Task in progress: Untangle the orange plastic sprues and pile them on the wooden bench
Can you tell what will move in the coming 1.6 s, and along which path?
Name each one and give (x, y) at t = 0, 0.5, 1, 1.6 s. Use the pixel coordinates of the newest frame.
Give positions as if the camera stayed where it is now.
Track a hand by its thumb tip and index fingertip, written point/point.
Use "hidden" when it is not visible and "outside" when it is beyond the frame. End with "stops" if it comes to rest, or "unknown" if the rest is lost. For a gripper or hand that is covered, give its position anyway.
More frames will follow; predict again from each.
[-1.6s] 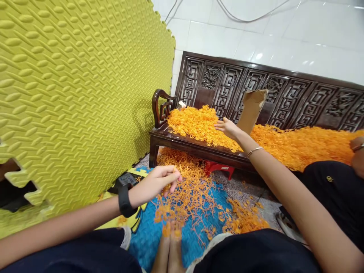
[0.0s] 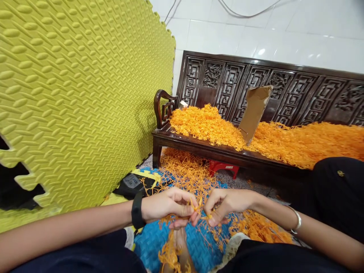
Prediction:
tangled orange plastic sprue: (179, 235) (163, 229) (173, 200) (173, 204)
small orange plastic flower piece: (209, 218) (229, 217) hidden hidden
left hand: (200, 212)/(193, 219) (185, 192)/(178, 198) (188, 181)/(186, 190) (187, 165)/(189, 165)
right hand: (210, 227)/(221, 226) (226, 223)/(240, 226) (219, 132)/(216, 127) (190, 191)/(180, 183)

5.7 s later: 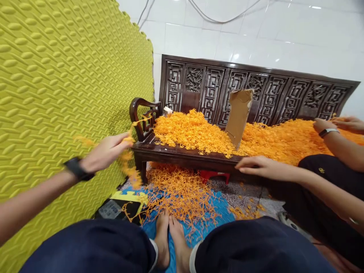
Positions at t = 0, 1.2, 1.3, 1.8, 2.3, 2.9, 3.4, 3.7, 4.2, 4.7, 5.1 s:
tangled orange plastic sprue: hidden (187, 196) (173, 201) (167, 180) (174, 186) (169, 183) (177, 192) (178, 195) (169, 192) (175, 176) (169, 173)
right hand: (240, 167)/(236, 170) (192, 174)/(195, 170) (193, 181)/(196, 179) (269, 125)/(278, 124) (190, 151)/(188, 153) (184, 169)/(187, 168) (182, 180)/(187, 176) (188, 196)/(191, 197) (216, 163)/(218, 165) (199, 137)/(203, 127) (182, 165)/(183, 158)

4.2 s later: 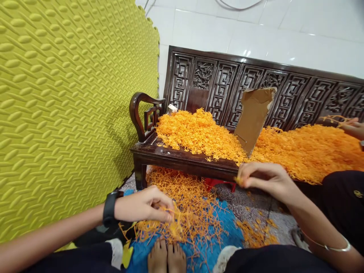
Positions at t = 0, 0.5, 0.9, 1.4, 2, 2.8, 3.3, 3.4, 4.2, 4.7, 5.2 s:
tangled orange plastic sprue: (173, 220) (182, 198) (174, 194) (178, 192) (179, 232) (180, 198) (171, 206) (171, 204) (153, 242) (163, 205) (165, 206)
left hand: (177, 223)/(173, 229) (185, 177)/(186, 177) (181, 181)/(183, 182) (190, 185)/(180, 180) (190, 227)/(184, 238) (184, 177)/(182, 182) (189, 180)/(170, 182) (189, 181)/(171, 180) (180, 222)/(161, 222) (179, 187)/(177, 194) (184, 185)/(180, 192)
right hand: (239, 185)/(241, 187) (211, 143)/(215, 131) (194, 186)/(193, 174) (193, 180)/(191, 176) (201, 223)/(200, 218) (210, 142)/(213, 129) (193, 187)/(190, 185) (191, 187)/(190, 186) (208, 200)/(215, 205) (255, 125)/(265, 104) (186, 181)/(185, 182)

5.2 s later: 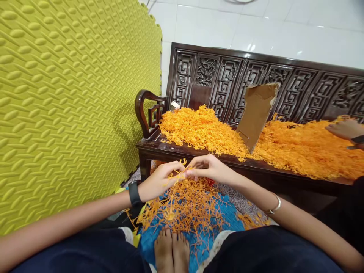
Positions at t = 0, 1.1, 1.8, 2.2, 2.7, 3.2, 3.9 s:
tangled orange plastic sprue: (171, 193) (171, 196) (167, 212) (171, 210) (159, 205) (178, 187) (179, 189)
left hand: (188, 175)/(184, 181) (188, 179)/(188, 185) (191, 201)/(185, 206) (194, 211)/(181, 216) (180, 181)/(181, 184) (184, 180)/(187, 155) (187, 176)/(194, 168)
right hand: (189, 171)/(188, 172) (237, 118)/(244, 108) (192, 190)/(191, 187) (197, 200)/(201, 203) (205, 160)/(206, 162) (220, 144)/(223, 141) (189, 180)/(185, 180)

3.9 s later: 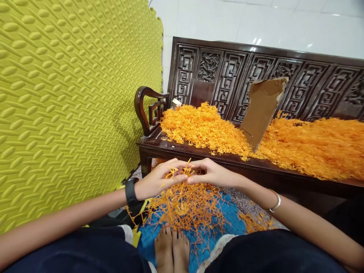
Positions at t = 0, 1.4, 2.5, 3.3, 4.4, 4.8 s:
tangled orange plastic sprue: (177, 190) (174, 181) (176, 211) (215, 166) (178, 168) (167, 166)
left hand: (186, 176)/(194, 167) (180, 162)/(181, 148) (183, 156)/(191, 158) (176, 150)/(190, 172) (182, 159)/(179, 162) (185, 169)/(182, 172)
right hand: (189, 181)/(184, 180) (230, 144)/(232, 136) (168, 214)/(160, 205) (204, 158)/(205, 154) (193, 185)/(184, 176) (188, 191)/(179, 196)

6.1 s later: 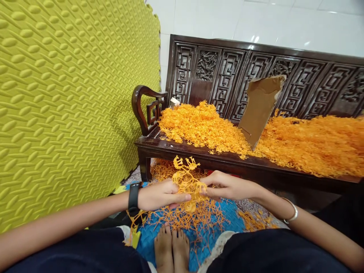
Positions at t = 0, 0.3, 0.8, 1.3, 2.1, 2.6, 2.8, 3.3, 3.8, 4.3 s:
tangled orange plastic sprue: (182, 186) (182, 185) (183, 187) (184, 188) (185, 189) (166, 183) (169, 184) (174, 180) (176, 184) (179, 191)
small orange plastic flower piece: hidden hidden hidden hidden hidden (232, 186) (221, 180) hidden hidden hidden
left hand: (191, 197)/(170, 211) (193, 198)/(171, 211) (196, 202)/(171, 213) (197, 202)/(170, 213) (194, 201)/(169, 212) (178, 187)/(157, 199) (177, 186)/(159, 199) (182, 180)/(165, 197) (184, 189)/(166, 204) (184, 198)/(164, 207)
right hand: (202, 194)/(214, 201) (204, 195)/(217, 200) (208, 199)/(223, 202) (209, 199)/(225, 201) (212, 201)/(226, 207) (227, 185)/(242, 197) (224, 181)/(225, 191) (229, 140)/(233, 130) (192, 194)/(181, 183) (207, 203)/(215, 205)

